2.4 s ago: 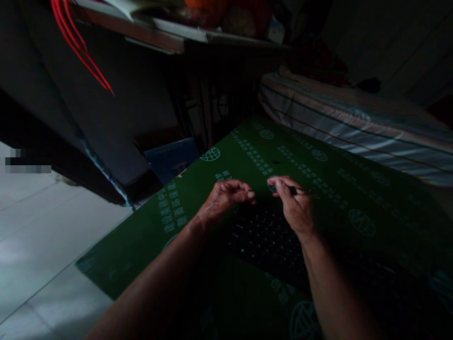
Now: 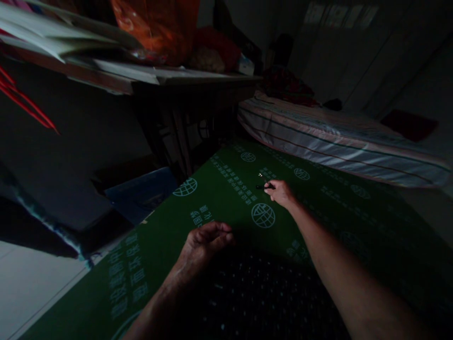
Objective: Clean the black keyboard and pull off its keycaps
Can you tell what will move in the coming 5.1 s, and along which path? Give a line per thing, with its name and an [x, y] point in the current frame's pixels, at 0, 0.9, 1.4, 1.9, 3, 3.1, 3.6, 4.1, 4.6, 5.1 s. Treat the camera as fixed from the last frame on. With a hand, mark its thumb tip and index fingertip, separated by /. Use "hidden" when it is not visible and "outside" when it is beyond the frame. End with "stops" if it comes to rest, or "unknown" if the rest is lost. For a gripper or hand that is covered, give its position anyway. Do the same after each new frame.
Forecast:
wire keycap puller with black handle: [269, 185] [267, 185] [289, 179] [314, 216] [270, 242] [269, 243] [272, 235] [264, 242] [278, 240] [272, 245]
black keycap: [260, 187] [261, 186] [269, 190] stops
left hand: [234, 236]/[231, 232] [233, 235]/[230, 231] [235, 235]/[230, 232] [239, 243]/[235, 234] [239, 248]/[237, 239] [239, 248]/[238, 240] [247, 261]/[249, 251] [234, 248]/[235, 251] [230, 241]/[232, 254] [230, 238]/[229, 240]
right hand: [265, 191]/[265, 190] [264, 191]/[263, 188] [281, 174]/[278, 182] [300, 213]/[292, 220] [250, 248]/[257, 258] [249, 248]/[255, 258] [253, 233]/[252, 239] [263, 255]/[263, 246] [272, 245]/[270, 245] [267, 251]/[265, 246]

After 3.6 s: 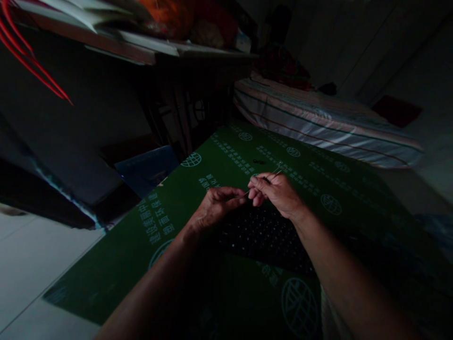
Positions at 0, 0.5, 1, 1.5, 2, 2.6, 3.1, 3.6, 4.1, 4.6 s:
wire keycap puller with black handle: [265, 182] [259, 191] [269, 191] [265, 194] [260, 195] [260, 195] [256, 199] [257, 196] [259, 196] [265, 194]
left hand: [246, 201]/[247, 198] [236, 195]/[237, 198] [234, 186]/[235, 198] [232, 190]/[231, 192] [233, 191]/[233, 193] [247, 211]/[254, 206] [249, 212]/[252, 212] [249, 207]/[248, 210] [250, 205]/[249, 210] [249, 204]/[251, 206]
right hand: [251, 179]/[250, 188] [258, 199]/[257, 195] [265, 194]/[263, 195] [261, 197]/[259, 196] [257, 198]/[255, 197] [256, 200]/[254, 200] [249, 201]/[250, 204] [249, 197]/[250, 206] [252, 197]/[252, 206] [256, 194]/[255, 202]

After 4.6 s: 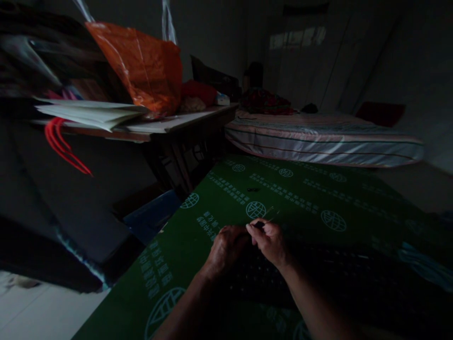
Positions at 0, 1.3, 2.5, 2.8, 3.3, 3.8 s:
wire keycap puller with black handle: [258, 225] [273, 214] [250, 241] [252, 240] [273, 196] [267, 189]
black keycap: hidden hidden [238, 233] [238, 234] [267, 198] [263, 190]
left hand: [246, 237]/[249, 239] [237, 230]/[234, 228] [241, 237]/[238, 224] [242, 242]/[240, 225] [234, 226]/[232, 223] [234, 228]/[233, 225]
right hand: [249, 226]/[250, 235] [264, 211]/[259, 208] [245, 241]/[237, 238] [246, 243]/[238, 240] [268, 201]/[265, 198] [263, 193]/[262, 192]

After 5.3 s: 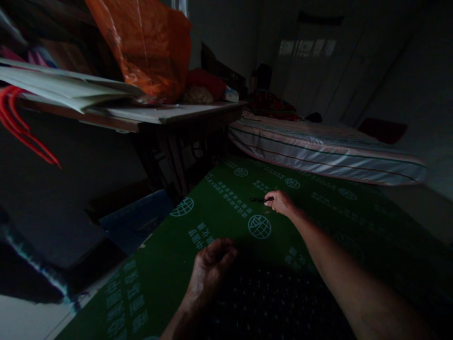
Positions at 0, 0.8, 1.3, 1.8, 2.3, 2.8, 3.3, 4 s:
wire keycap puller with black handle: [270, 199] [270, 198] [273, 198] [299, 222] [290, 261] [287, 259] [284, 261] [274, 260]
right hand: [265, 204]/[264, 201] [266, 204]/[264, 202] [266, 202]/[266, 199] [284, 221]/[281, 222] [270, 265]/[270, 263] [268, 264]/[268, 261] [265, 268]/[266, 268] [256, 269]/[261, 274]

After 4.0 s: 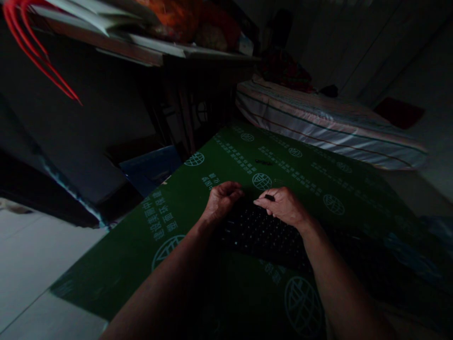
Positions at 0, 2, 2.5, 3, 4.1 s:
wire keycap puller with black handle: [270, 197] [266, 187] [265, 187] [265, 190] [271, 196]
right hand: [255, 202]/[258, 207] [257, 189]/[261, 193] [259, 188]/[260, 192] [258, 191]/[259, 192] [261, 194]/[259, 200]

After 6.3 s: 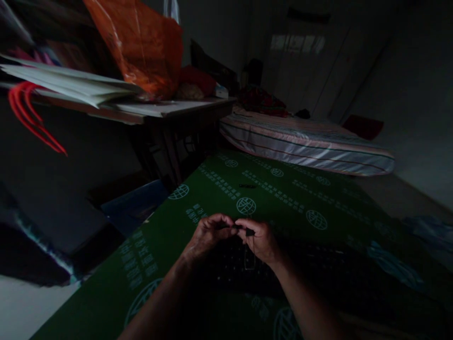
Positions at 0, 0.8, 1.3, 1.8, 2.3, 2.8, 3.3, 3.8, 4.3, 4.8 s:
wire keycap puller with black handle: [249, 234] [270, 197] [262, 189] stops
black keycap: [236, 228] [261, 196] [256, 189] stops
left hand: [237, 231]/[234, 227] [223, 216]/[221, 220] [226, 218]/[225, 224] stops
right hand: [237, 232]/[231, 226] [261, 198]/[259, 196] [256, 193]/[255, 190] stops

